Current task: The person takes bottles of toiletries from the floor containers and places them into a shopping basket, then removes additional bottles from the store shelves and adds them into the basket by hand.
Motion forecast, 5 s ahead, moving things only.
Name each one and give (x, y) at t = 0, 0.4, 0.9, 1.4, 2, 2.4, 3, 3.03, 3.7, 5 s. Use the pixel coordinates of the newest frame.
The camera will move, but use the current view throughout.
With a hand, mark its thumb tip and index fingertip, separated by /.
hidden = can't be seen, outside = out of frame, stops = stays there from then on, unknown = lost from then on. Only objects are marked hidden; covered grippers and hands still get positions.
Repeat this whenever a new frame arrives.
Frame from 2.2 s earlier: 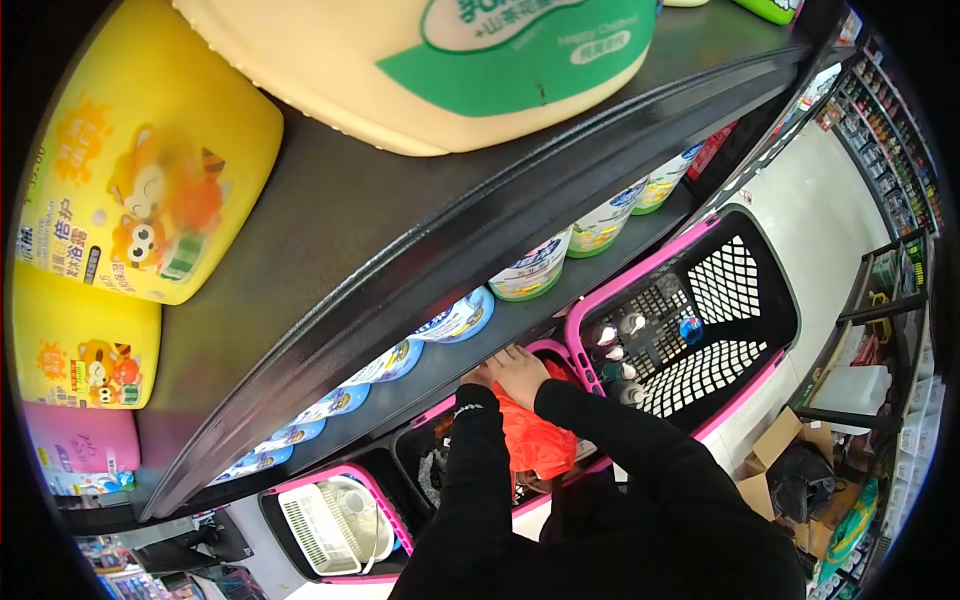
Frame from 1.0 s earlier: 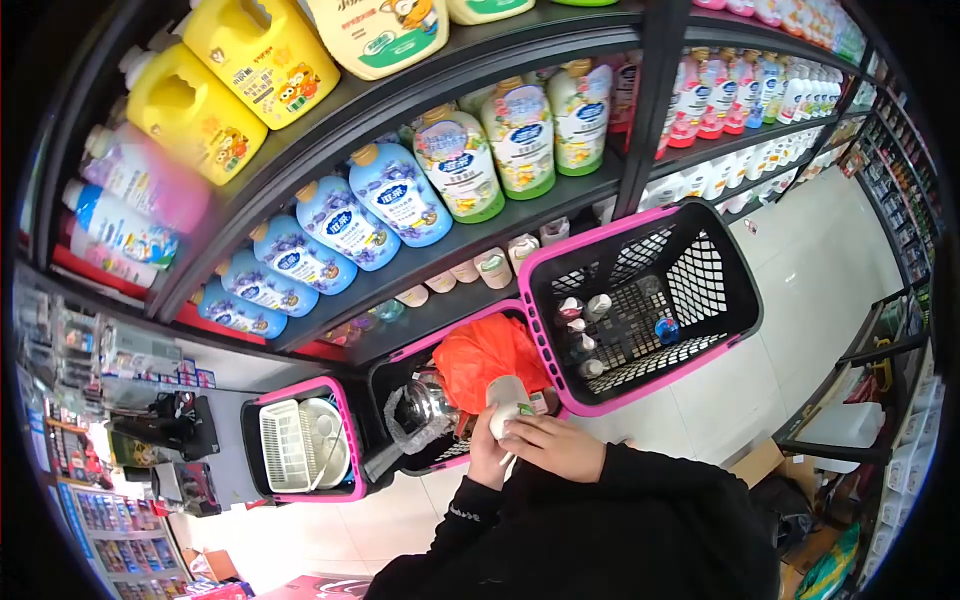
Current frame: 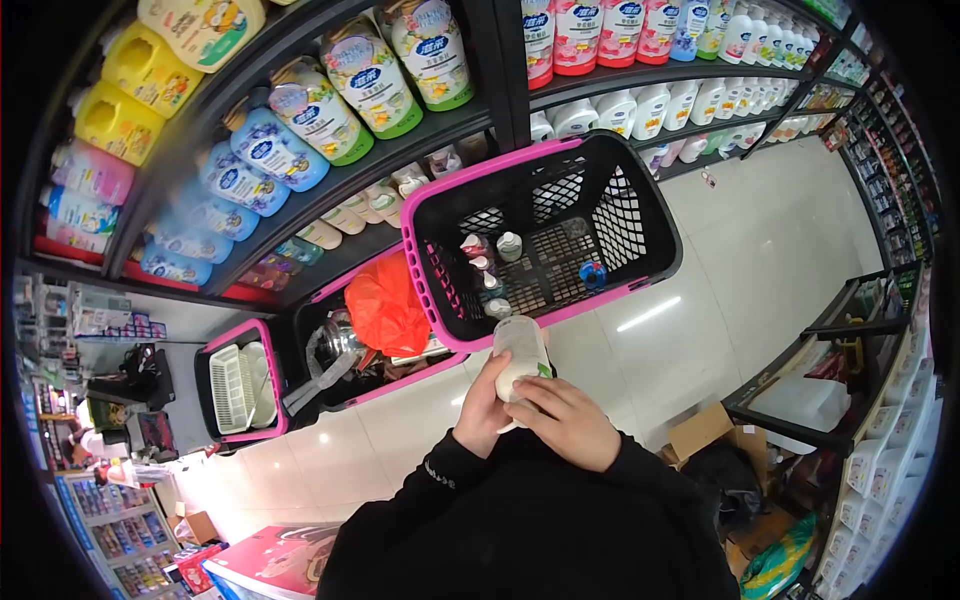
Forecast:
white pump bottle with green label: (521, 357) (511, 263) (514, 250) (525, 261) stops
left hand: (508, 353)/(526, 345) (502, 259)/(518, 262) (511, 244)/(520, 248) (523, 252)/(516, 261) (517, 259)/(514, 270) (516, 259)/(519, 264) (523, 262)/(512, 255) (520, 260)/(510, 255) (534, 275)/(534, 278) (563, 330)/(563, 321)
right hand: (536, 424)/(514, 407) (526, 296)/(507, 271) (530, 254)/(515, 232) (549, 257)/(536, 246) (543, 275)/(531, 261) (537, 272)/(525, 258) (529, 270)/(514, 252) (529, 270)/(513, 252) (548, 286)/(540, 277) (613, 359)/(603, 333)

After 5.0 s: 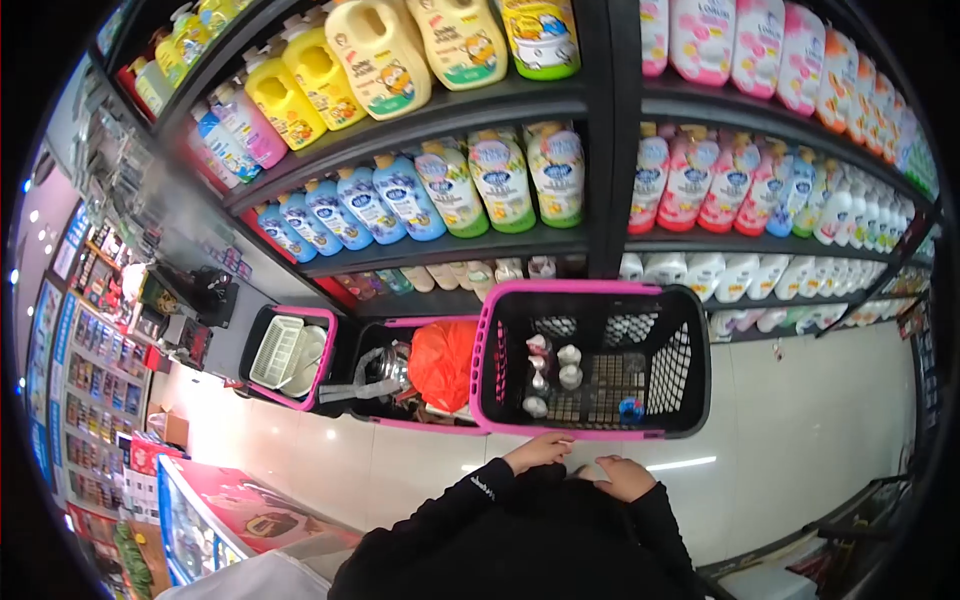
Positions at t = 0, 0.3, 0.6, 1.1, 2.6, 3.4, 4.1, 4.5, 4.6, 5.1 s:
white pump bottle with green label: (482, 276) (482, 276) (482, 276) (482, 276) hidden (435, 308) (469, 356) (559, 383) (569, 387) (579, 391)
left hand: (570, 447)/(574, 440) (567, 457)/(570, 451) (535, 440)/(542, 432) (439, 374)/(450, 366) (473, 280)/(482, 282) (430, 312)/(441, 316) (457, 353)/(471, 348) (554, 370)/(560, 370) (566, 376)/(570, 377) (579, 384)/(578, 388)
right hand: (596, 486)/(600, 463) (598, 497)/(601, 474) (589, 488)/(590, 467) (511, 437)/(511, 416) (470, 286)/(471, 275) (428, 343)/(416, 318) (472, 390)/(473, 343) (566, 407)/(567, 367) (577, 412)/(580, 373) (583, 403)/(593, 391)

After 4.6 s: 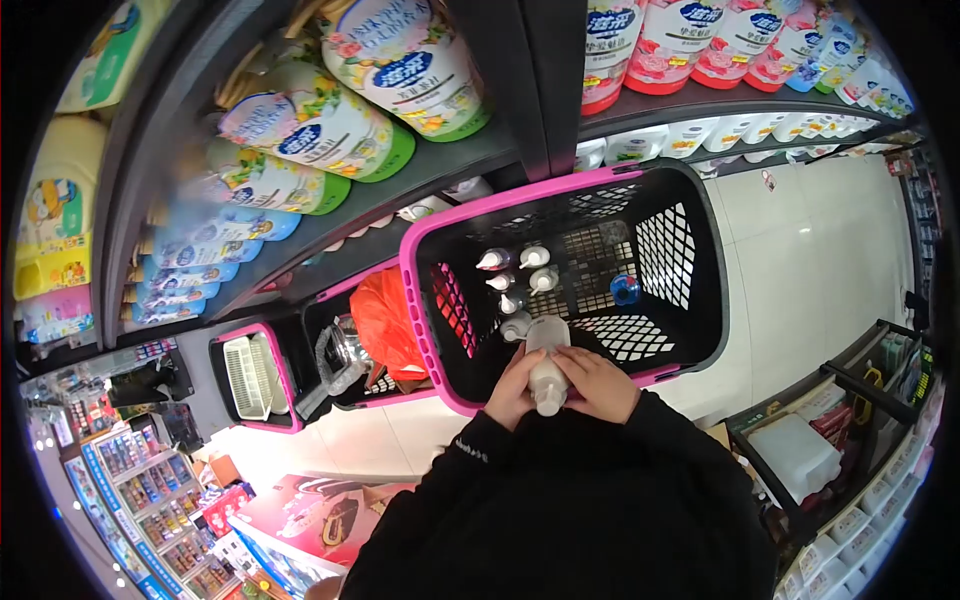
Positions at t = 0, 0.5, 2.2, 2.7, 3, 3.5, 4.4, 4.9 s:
white pump bottle with green label: (547, 358) (561, 320) (553, 309) stops
left hand: (539, 351)/(546, 338) (559, 309)/(558, 307) (540, 303)/(549, 308) (562, 345)/(563, 337) (560, 403)/(559, 381) (511, 457)/(514, 426) (591, 476)/(593, 444) (710, 473)/(716, 444)
right hand: (568, 402)/(558, 355) (571, 354)/(579, 327) (560, 327)/(561, 308) (581, 381)/(578, 361) (583, 422)/(583, 398) (531, 480)/(530, 453) (622, 490)/(625, 460) (727, 487)/(735, 459)

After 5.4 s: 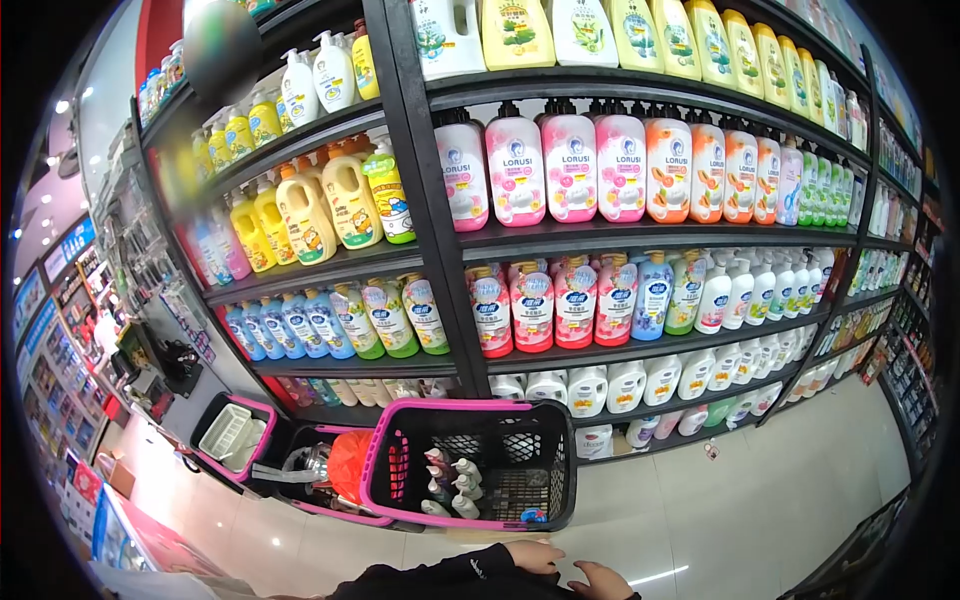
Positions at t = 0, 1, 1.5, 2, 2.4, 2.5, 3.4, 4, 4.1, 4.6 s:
left hand: (554, 570)/(559, 560) (531, 457)/(526, 446) (519, 319)/(511, 304) (517, 210)/(484, 196) (505, 216)/(483, 195) (504, 217)/(483, 195) (505, 220)/(484, 194) (505, 216)/(482, 194) (505, 214)/(483, 194) (510, 190)/(499, 186)
right hand: (573, 582)/(578, 560) (552, 474)/(545, 466) (591, 315)/(581, 295) (537, 220)/(549, 185) (538, 216)/(552, 184) (541, 217)/(554, 184) (533, 210)/(547, 181) (516, 201)/(540, 174) (516, 200)/(539, 173) (526, 199)/(542, 175)

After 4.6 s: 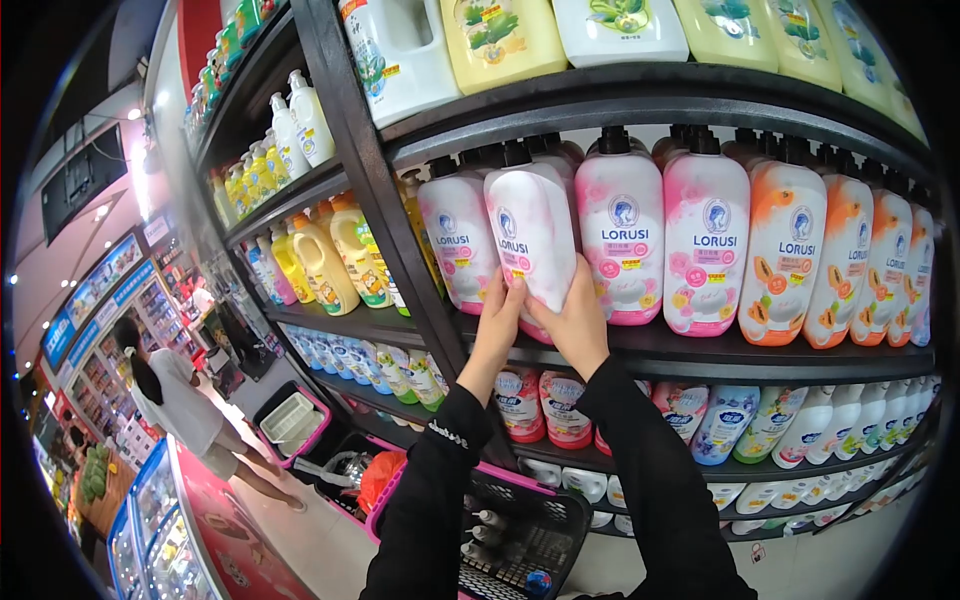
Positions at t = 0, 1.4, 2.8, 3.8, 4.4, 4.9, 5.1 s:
pink LORUSI pump bottle: (531, 240) (433, 418) outside (462, 533) (503, 533) (517, 528) (520, 528)
left hand: (519, 279)/(516, 262) (438, 489)/(433, 419) outside (462, 542)/(462, 518) (492, 528)/(511, 528) (503, 522)/(515, 522) (506, 523)/(517, 523)
right hand: (533, 300)/(570, 256) (448, 502)/(474, 428) outside (453, 540)/(458, 509) (494, 536)/(503, 520) (510, 533)/(517, 516) (511, 533)/(519, 517)

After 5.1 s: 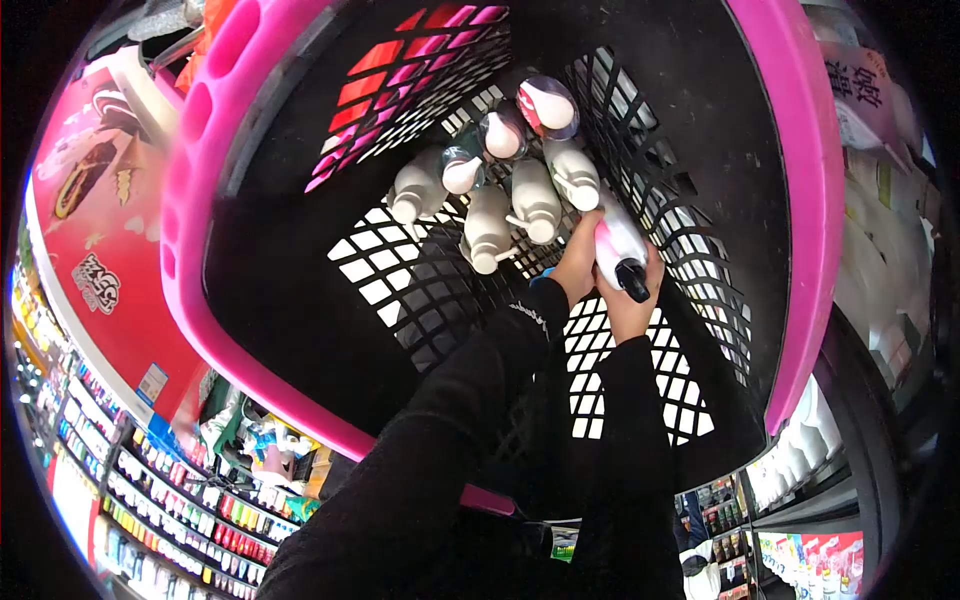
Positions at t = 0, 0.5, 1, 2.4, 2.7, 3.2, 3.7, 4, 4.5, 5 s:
left hand: (600, 210)/(617, 217) (571, 282)/(580, 270) (510, 502)/(526, 476) outside unknown
right hand: (603, 265)/(644, 241) (599, 320)/(642, 292) (513, 525)/(538, 502) outside outside unknown

